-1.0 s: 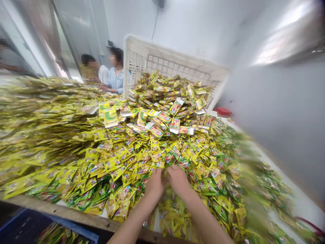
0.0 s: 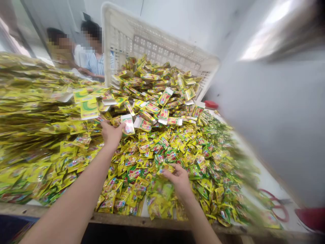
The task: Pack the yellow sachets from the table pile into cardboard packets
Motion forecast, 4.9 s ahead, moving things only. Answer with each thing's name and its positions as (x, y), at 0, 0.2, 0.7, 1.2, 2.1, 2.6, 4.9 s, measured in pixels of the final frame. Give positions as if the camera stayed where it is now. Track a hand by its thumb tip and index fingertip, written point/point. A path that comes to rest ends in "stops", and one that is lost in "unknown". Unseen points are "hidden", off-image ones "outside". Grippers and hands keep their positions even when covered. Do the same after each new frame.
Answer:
yellow cardboard packet: (123, 123) (121, 121) (148, 183) (146, 195) (147, 197) (148, 201) (137, 201)
small bunch of yellow sachets: (167, 169) (166, 169) (154, 170) (149, 187) (150, 194) hidden hidden
left hand: (125, 125)/(111, 122) (132, 126)/(120, 120) (150, 183)/(149, 175) (151, 199)/(153, 190) (151, 200)/(151, 191) (144, 197)/(148, 193) (136, 201)/(141, 197)
right hand: (164, 172)/(166, 166) (166, 171)/(166, 167) (155, 172)/(153, 167) (154, 188)/(151, 186) (149, 196)/(150, 196) (157, 194)/(154, 195) (157, 193)/(158, 192)

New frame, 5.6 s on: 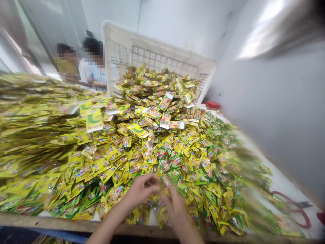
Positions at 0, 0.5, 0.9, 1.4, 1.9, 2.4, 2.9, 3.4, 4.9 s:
yellow cardboard packet: (150, 142) (147, 158) (153, 205) (154, 204) (150, 208) (151, 205) (149, 209) (151, 214) (155, 210)
small bunch of yellow sachets: (162, 188) (183, 197) (157, 193) (157, 196) (156, 194) hidden hidden hidden hidden
left hand: (157, 181)/(155, 177) (144, 165)/(142, 163) (151, 203)/(152, 199) (157, 207)/(159, 198) (154, 209)/(156, 206) (154, 208)/(157, 197) (153, 219)/(154, 208) (150, 211)/(154, 209) (153, 216)/(157, 208)
right hand: (165, 195)/(163, 191) (177, 195)/(177, 193) (159, 197)/(155, 190) (162, 201)/(157, 197) (158, 197)/(157, 190) (159, 201)/(157, 196) (158, 207)/(155, 213) (158, 212)/(156, 212) (162, 214)/(155, 212)

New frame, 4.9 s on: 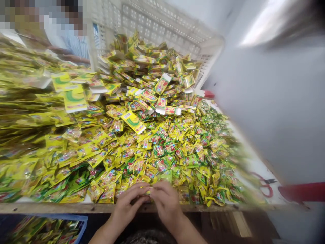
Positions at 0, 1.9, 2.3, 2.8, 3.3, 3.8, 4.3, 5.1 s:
yellow cardboard packet: (133, 122) (133, 122) (132, 121) (137, 128) (152, 174) (149, 181) (148, 185) (151, 189)
small bunch of yellow sachets: hidden (138, 166) (144, 171) (159, 169) (159, 163) (152, 176) (150, 179) hidden
left hand: (146, 197)/(151, 190) (82, 179)/(83, 174) (133, 127)/(139, 115) (132, 126)/(143, 118) (154, 175)/(154, 172) (151, 186)/(152, 182) (150, 188)/(154, 182) (145, 187)/(150, 180)
right hand: (155, 196)/(149, 194) (137, 171)/(137, 163) (146, 177)/(143, 170) (161, 164)/(161, 165) (159, 164)/(158, 159) (154, 183)/(149, 181) (155, 182)/(151, 182) (157, 184)/(156, 183)

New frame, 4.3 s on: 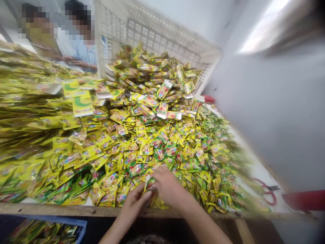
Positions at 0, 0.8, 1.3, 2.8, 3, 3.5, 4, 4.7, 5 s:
yellow cardboard packet: hidden hidden hidden hidden hidden hidden (113, 131) (151, 185) (148, 190)
yellow cardboard packet: (82, 104) (82, 104) (82, 104) (82, 104) (82, 104) (76, 101) (90, 101) stops
small bunch of yellow sachets: hidden hidden hidden (139, 167) (136, 167) (155, 173) (162, 172) (154, 176) hidden
left hand: (151, 191)/(155, 185) (146, 190)/(151, 184) (148, 186)/(150, 178) (101, 186)/(102, 182) (132, 170)/(133, 168) (67, 111)/(75, 101) (110, 134)/(109, 130) (152, 192)/(152, 180) (150, 193)/(151, 187)
right hand: (155, 185)/(152, 185) (158, 187)/(157, 187) (151, 184)/(150, 182) (135, 169)/(140, 165) (135, 170)/(139, 169) (150, 178)/(151, 171) (163, 169)/(162, 170) (157, 186)/(154, 182) (148, 189)/(150, 191)

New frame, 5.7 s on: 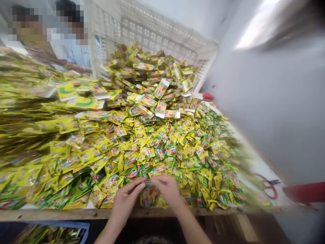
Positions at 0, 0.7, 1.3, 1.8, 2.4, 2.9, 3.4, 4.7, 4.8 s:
yellow cardboard packet: (92, 115) (92, 115) (92, 115) (92, 115) (119, 130) (152, 189) (152, 185) (152, 190) (152, 192)
small bunch of yellow sachets: hidden hidden (165, 168) (157, 177) (157, 181) (163, 169) (159, 176) hidden hidden
left hand: (145, 184)/(146, 178) (148, 190)/(148, 184) unknown
right hand: (152, 180)/(150, 180) (159, 184)/(154, 182) (163, 175)/(165, 172) (166, 187)/(163, 180) (165, 193)/(161, 188) (164, 170)/(164, 164) (159, 180)/(155, 175) (154, 194)/(151, 194) (160, 187)/(158, 182)

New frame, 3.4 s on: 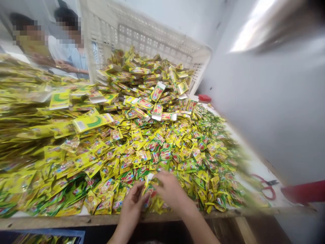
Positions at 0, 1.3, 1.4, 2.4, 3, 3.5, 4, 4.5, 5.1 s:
yellow cardboard packet: (148, 189) (148, 195) (147, 197) (147, 196) hidden hidden hidden hidden hidden
yellow cardboard packet: (92, 122) (92, 122) (92, 122) (92, 122) (92, 122) (81, 124) (105, 143) (139, 184) (144, 189)
green and yellow sachet: hidden hidden hidden hidden (170, 151) (140, 155) (144, 161) (142, 161) (145, 182)
left hand: (148, 192)/(146, 183) (150, 199)/(150, 187) (143, 194)/(147, 186) (144, 197)/(147, 191) unknown
right hand: (155, 185)/(150, 180) (149, 199)/(146, 199) (155, 192)/(154, 186) (152, 195)/(147, 193) (168, 150)/(168, 149) (140, 159)/(141, 156) (146, 166)/(144, 161) (144, 164)/(148, 153) (148, 187)/(142, 187)

